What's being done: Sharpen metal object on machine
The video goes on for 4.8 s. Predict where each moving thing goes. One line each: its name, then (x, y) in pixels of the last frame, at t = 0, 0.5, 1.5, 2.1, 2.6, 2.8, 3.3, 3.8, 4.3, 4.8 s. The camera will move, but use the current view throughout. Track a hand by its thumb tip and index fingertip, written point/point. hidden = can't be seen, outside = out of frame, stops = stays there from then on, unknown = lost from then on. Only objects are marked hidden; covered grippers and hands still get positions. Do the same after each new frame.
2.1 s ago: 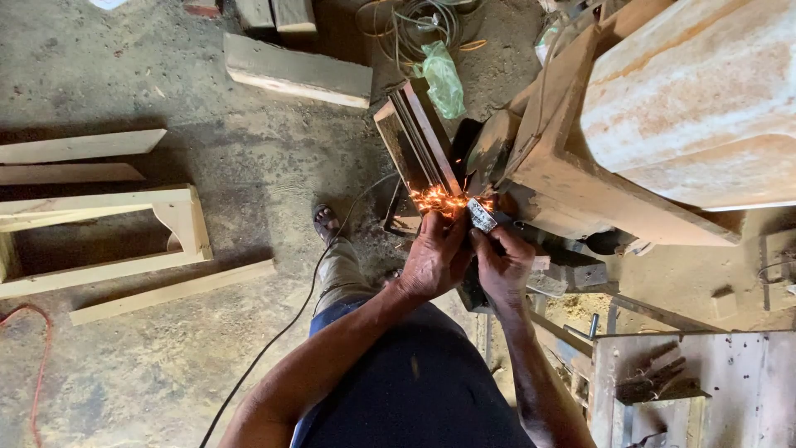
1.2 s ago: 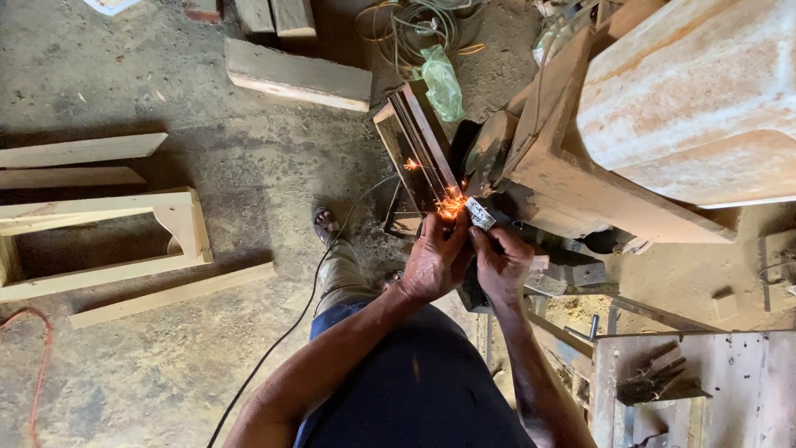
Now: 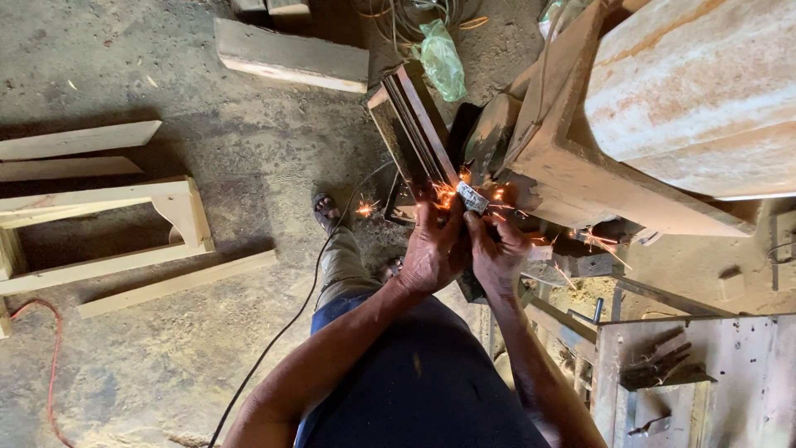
flat metal blade: (468, 203) (465, 200) (460, 199) (451, 207) (453, 266) (447, 271) (440, 281) (442, 288) (444, 280) (445, 253)
left hand: (469, 235)/(466, 200) (468, 234)/(464, 199) (465, 227)/(459, 194) (455, 234)/(442, 200) (429, 269)/(440, 254) (413, 268)/(430, 251) (416, 271)/(441, 272) (411, 274)/(438, 275) (417, 266)/(444, 266) (412, 243)/(438, 228)
right hand: (464, 213)/(470, 227) (461, 213)/(469, 225) (466, 214)/(470, 218) (463, 221)/(471, 235) (434, 269)/(439, 295) (441, 281)/(436, 281) (432, 287)/(438, 252) (443, 301)/(452, 248) (445, 288)/(453, 247) (436, 266)/(430, 247)

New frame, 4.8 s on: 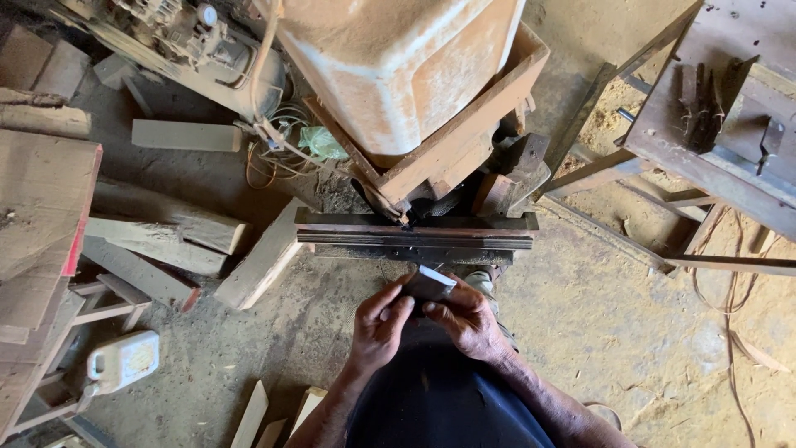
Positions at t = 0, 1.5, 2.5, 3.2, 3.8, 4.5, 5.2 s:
flat metal blade: (428, 286) (410, 238) (396, 236) (395, 238) (401, 238) (413, 238) (418, 238)
left hand: (409, 303)/(409, 278) (407, 252)/(404, 249) (401, 248)/(387, 241) (400, 251)/(386, 245) (404, 249)/(390, 242) (404, 248)/(386, 242) (412, 244)/(392, 238)
right hand: (426, 306)/(415, 297) (419, 239)/(422, 233) (408, 237)/(414, 235) (406, 236)/(413, 235) (411, 235)/(417, 238) (423, 238)/(427, 239) (425, 239)/(430, 239)

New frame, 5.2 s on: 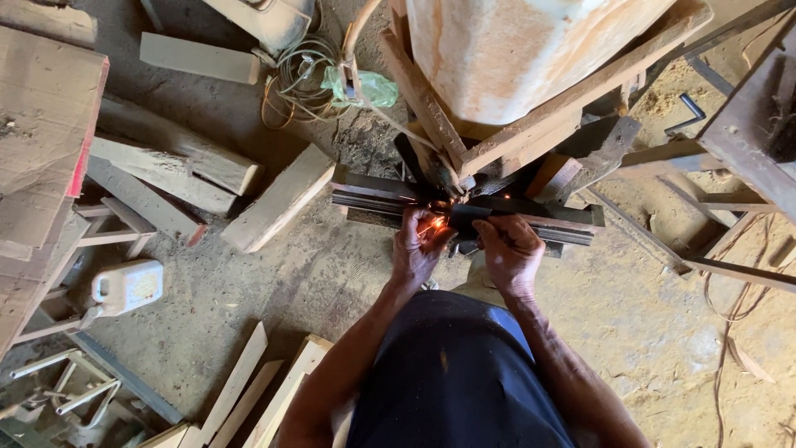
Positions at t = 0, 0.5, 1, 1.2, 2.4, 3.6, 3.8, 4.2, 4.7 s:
flat metal blade: (468, 219) (468, 217) (460, 215) (454, 214) (447, 216) (460, 217) (464, 217) stops
right hand: (478, 222)/(484, 223) (479, 223)/(486, 225) (474, 222)/(480, 223) (469, 219)/(476, 221) (461, 219)/(467, 223) (473, 219)/(476, 224) (478, 223)/(482, 227) (483, 222)/(486, 227) (484, 223)/(489, 231)

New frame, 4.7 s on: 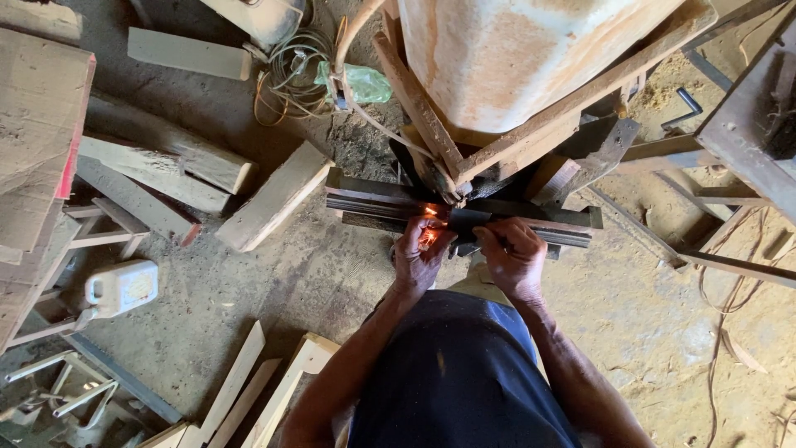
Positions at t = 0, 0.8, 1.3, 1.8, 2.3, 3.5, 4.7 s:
flat metal blade: (468, 221) (467, 220) (453, 220) (447, 219) (443, 218) (467, 222) (441, 219)
right hand: (482, 227)/(486, 234) (473, 224)/(482, 231) (465, 222)/(474, 226) (459, 221)/(470, 227) (455, 220)/(465, 226) (478, 224)/(483, 232) (451, 217)/(463, 234)

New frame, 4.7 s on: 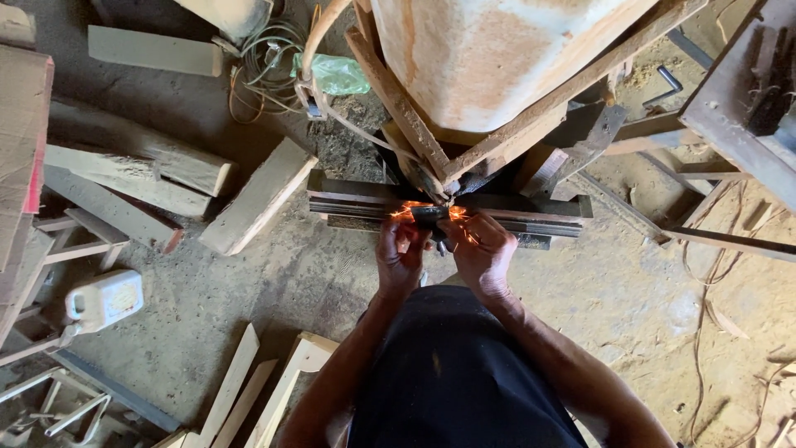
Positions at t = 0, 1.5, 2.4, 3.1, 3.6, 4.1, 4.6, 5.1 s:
flat metal blade: (429, 218) (450, 219) (460, 219) (449, 219) (442, 217) (435, 218) (431, 217) (428, 217)
left hand: (428, 229)/(413, 218) (440, 230)/(430, 223) (444, 228)/(426, 221) (438, 230)/(424, 222) (433, 231)/(422, 223) (430, 232)/(418, 224) stops
right hand: (439, 217)/(452, 233) (462, 224)/(472, 219) (471, 222)/(479, 224) (459, 221)/(469, 220) (454, 223)/(464, 219) (448, 219)/(459, 218) (448, 223)/(458, 221) (444, 220)/(452, 218)

